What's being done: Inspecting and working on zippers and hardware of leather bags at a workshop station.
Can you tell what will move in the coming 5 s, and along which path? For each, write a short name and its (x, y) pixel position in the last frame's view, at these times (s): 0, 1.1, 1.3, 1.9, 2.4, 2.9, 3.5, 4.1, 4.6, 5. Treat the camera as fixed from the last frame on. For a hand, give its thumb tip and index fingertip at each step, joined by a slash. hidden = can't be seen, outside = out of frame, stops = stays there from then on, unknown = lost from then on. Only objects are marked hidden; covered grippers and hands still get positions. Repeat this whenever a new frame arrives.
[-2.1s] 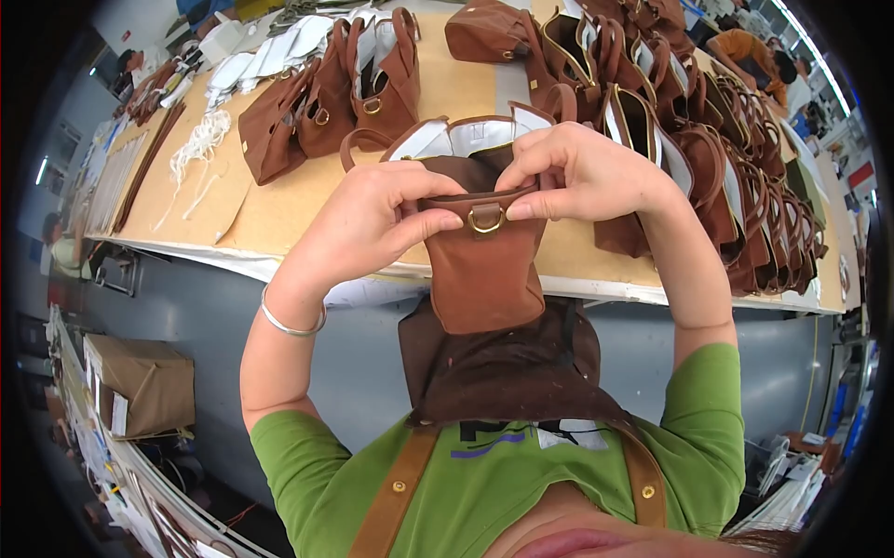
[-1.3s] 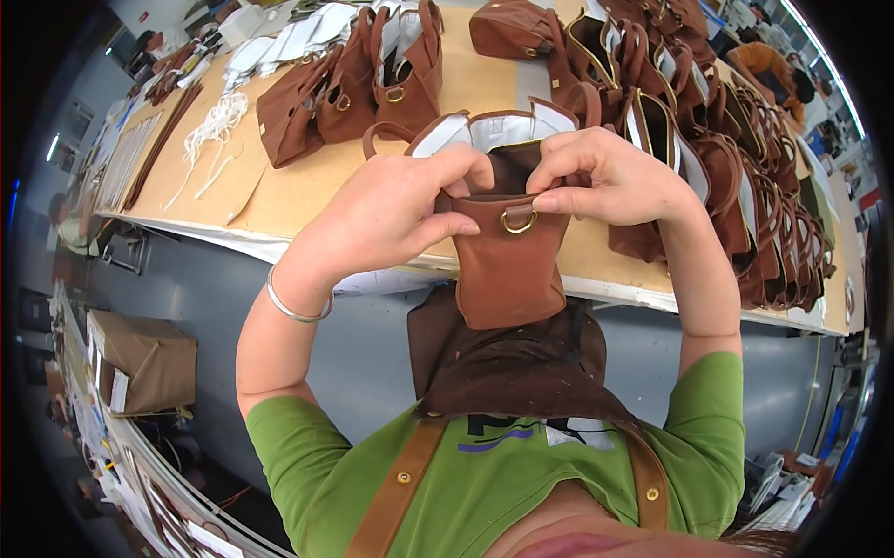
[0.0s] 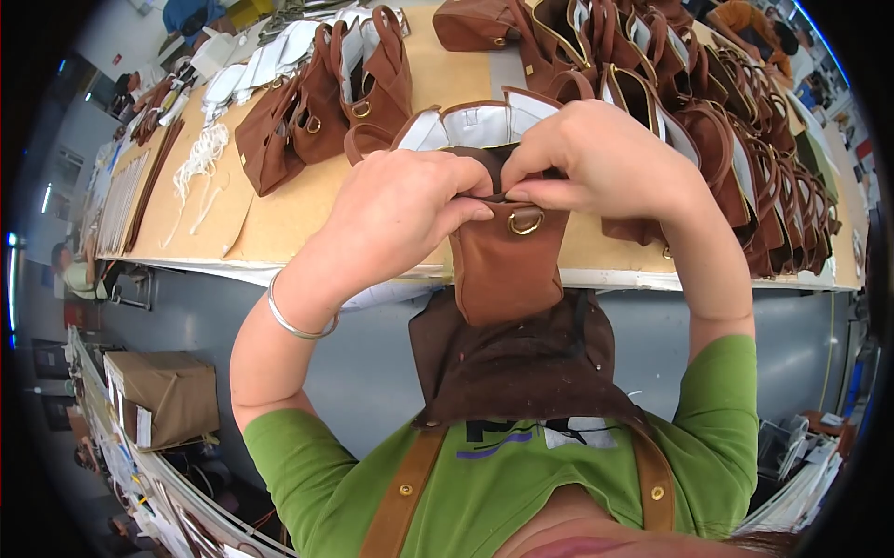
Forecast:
brown leather handbag: (500, 204) (490, 165) (488, 162) (487, 160) stops
right hand: (530, 201)/(522, 193) (537, 204)/(525, 194) (513, 204)/(508, 196) (502, 203)/(494, 197) (498, 211)/(488, 207) (500, 213)/(493, 207) (496, 220)/(496, 217) (495, 206)/(499, 198) stops

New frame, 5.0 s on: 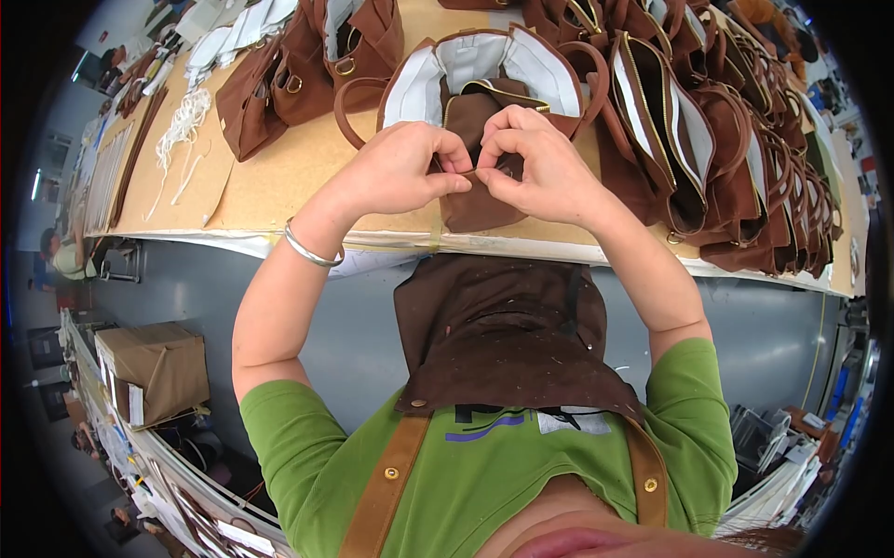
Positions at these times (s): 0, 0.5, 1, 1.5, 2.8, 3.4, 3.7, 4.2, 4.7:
brown leather handbag: (478, 120) (476, 120) (479, 123) (486, 166) (477, 196) (482, 147) (482, 149) (489, 152) (499, 141)
left hand: (456, 184)/(455, 174) (452, 186)/(450, 177) (459, 198)/(459, 184) (451, 190)/(458, 177) (456, 179)/(456, 178) (447, 199)/(447, 189) (454, 202)/(463, 192) (455, 216)/(459, 198) (475, 231)/(464, 217)
right hand: (488, 178)/(494, 169) (488, 182)/(492, 172) (524, 183)/(508, 156) (519, 190)/(515, 177) (493, 169)/(502, 174) (515, 204)/(503, 177) (511, 213)/(509, 197) (524, 212)/(522, 200) (495, 213)/(501, 202)

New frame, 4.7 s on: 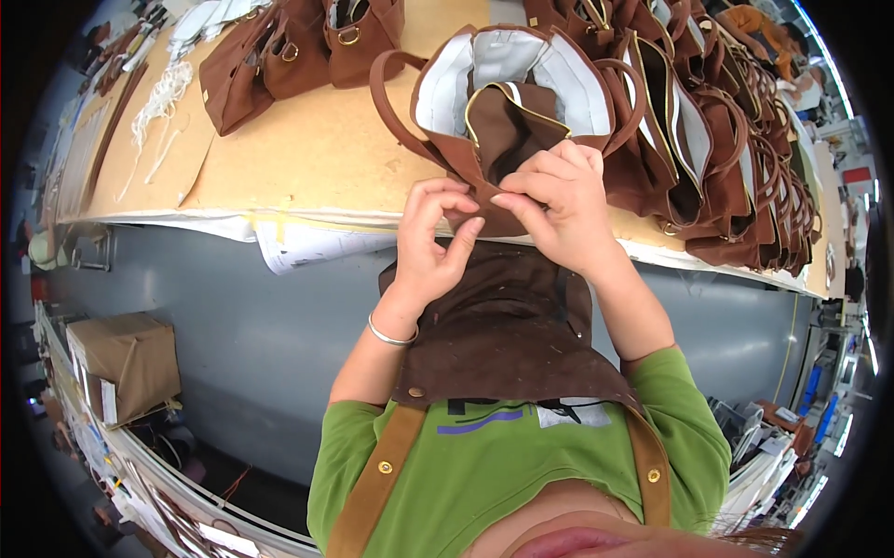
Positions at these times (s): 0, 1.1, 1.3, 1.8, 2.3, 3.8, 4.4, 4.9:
brown leather handbag: (507, 128) (442, 94) (485, 111) (485, 130) (484, 127) (477, 105) (478, 109) (470, 119)
left hand: (475, 219)/(465, 204) (422, 269)/(380, 214) (479, 288)/(485, 256) (488, 124)/(490, 108) (379, 101)/(385, 91) (389, 91)/(391, 94) (412, 86)/(414, 91) (389, 80)/(394, 80)
right hand: (501, 201)/(507, 190) (605, 53)/(603, 13) (571, 99)/(569, 58) (519, 97)/(499, 95) (545, 93)/(552, 92) (531, 100)/(535, 110) (546, 95)/(553, 105) (542, 122)/(532, 126)

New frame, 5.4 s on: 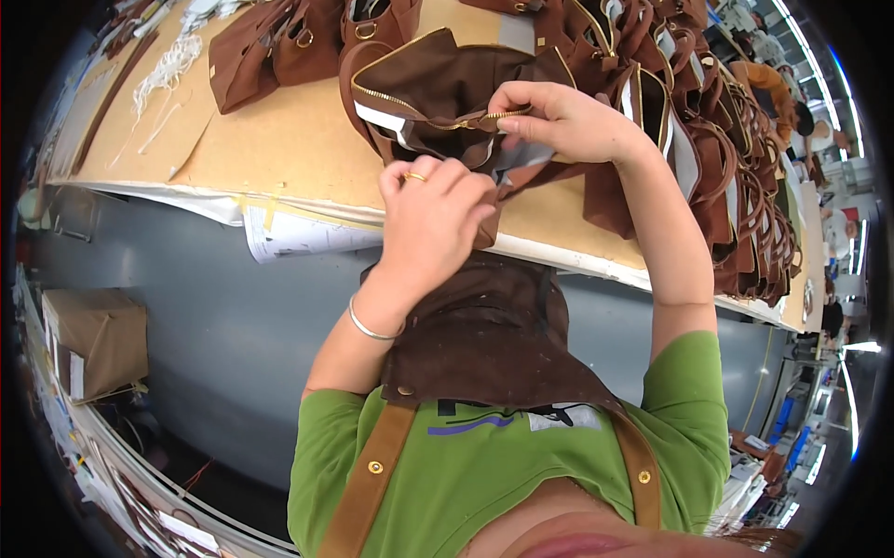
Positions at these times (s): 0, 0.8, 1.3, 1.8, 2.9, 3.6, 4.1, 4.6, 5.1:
brown leather handbag: (464, 133) (452, 131) (451, 137) (457, 138) (451, 143) (454, 139) (464, 142) (466, 151) (468, 148)
left hand: (479, 206)/(482, 183) (475, 184)/(470, 182) (474, 197)/(469, 189) (480, 205)/(468, 183) (469, 193)/(461, 191) (467, 186)/(454, 186) (444, 171)/(444, 136) (435, 139)/(452, 99) (441, 183)/(446, 173)
right hand: (502, 136)/(493, 127) (494, 179)/(497, 163) (498, 158)/(508, 135) (503, 165)/(495, 166) (501, 178)/(489, 171) (505, 168)/(486, 170) (494, 168)/(481, 157) (495, 176)/(486, 169) (495, 172)/(484, 160)

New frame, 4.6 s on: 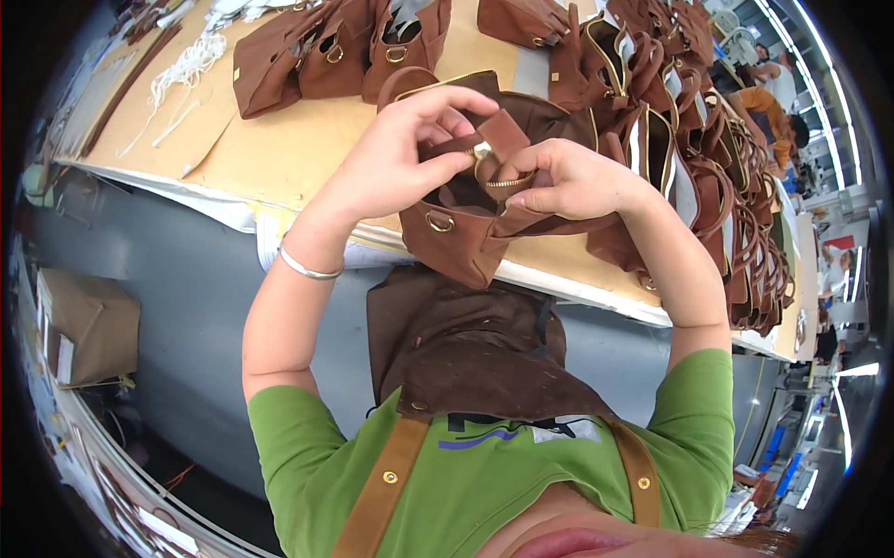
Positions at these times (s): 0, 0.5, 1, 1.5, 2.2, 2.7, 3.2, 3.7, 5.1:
left hand: (464, 166)/(481, 128) (465, 208)/(469, 199) (478, 208)/(482, 195) (480, 188)/(476, 178) (479, 183)/(477, 173) (478, 175)/(474, 169) (479, 175)/(475, 175) (478, 174)/(475, 176) (467, 191)/(457, 184)
right hand: (513, 205)/(504, 197) (513, 201)/(503, 188) (524, 213)/(502, 179) (517, 205)/(524, 170) (508, 193)/(516, 181) (508, 190)/(519, 181) (510, 188)/(520, 179) (510, 185)/(520, 180) (501, 195)/(504, 182)

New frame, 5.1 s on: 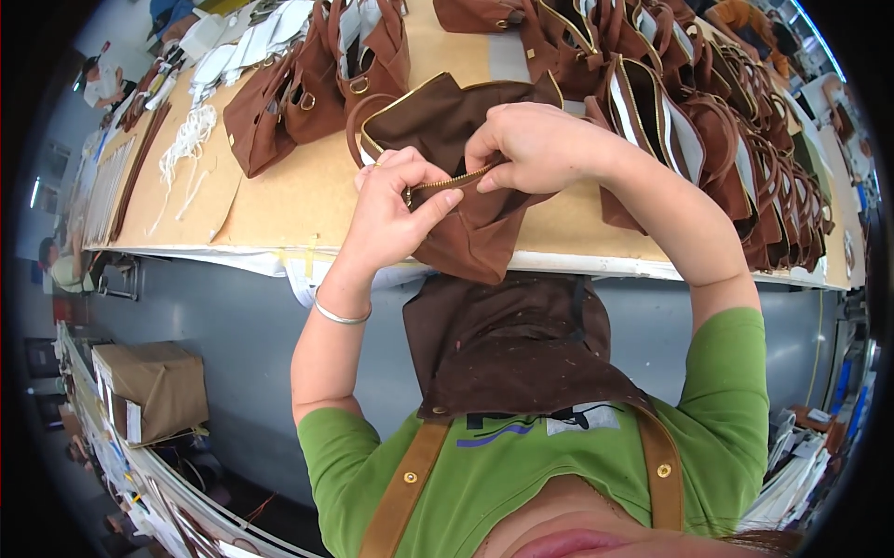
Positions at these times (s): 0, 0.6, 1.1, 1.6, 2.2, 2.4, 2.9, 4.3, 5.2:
brown leather handbag: (458, 170) (462, 164) (462, 163) (460, 167) (472, 178) (470, 164) (473, 159) stops
left hand: (453, 197)/(442, 192) (483, 220)/(466, 210) (494, 220)/(485, 218) (490, 221)/(481, 220) (383, 200)/(402, 184) (420, 223)/(425, 223) (452, 193)/(448, 183) (435, 228)/(451, 216) (452, 240)/(451, 229)
right hand: (486, 193)/(488, 178) (496, 195)/(493, 174) (489, 192)/(494, 185) (486, 201)/(492, 193) (509, 210)/(506, 187) (539, 158)/(542, 146) (515, 207)/(520, 185) (492, 213)/(486, 203) (484, 244)/(484, 225)

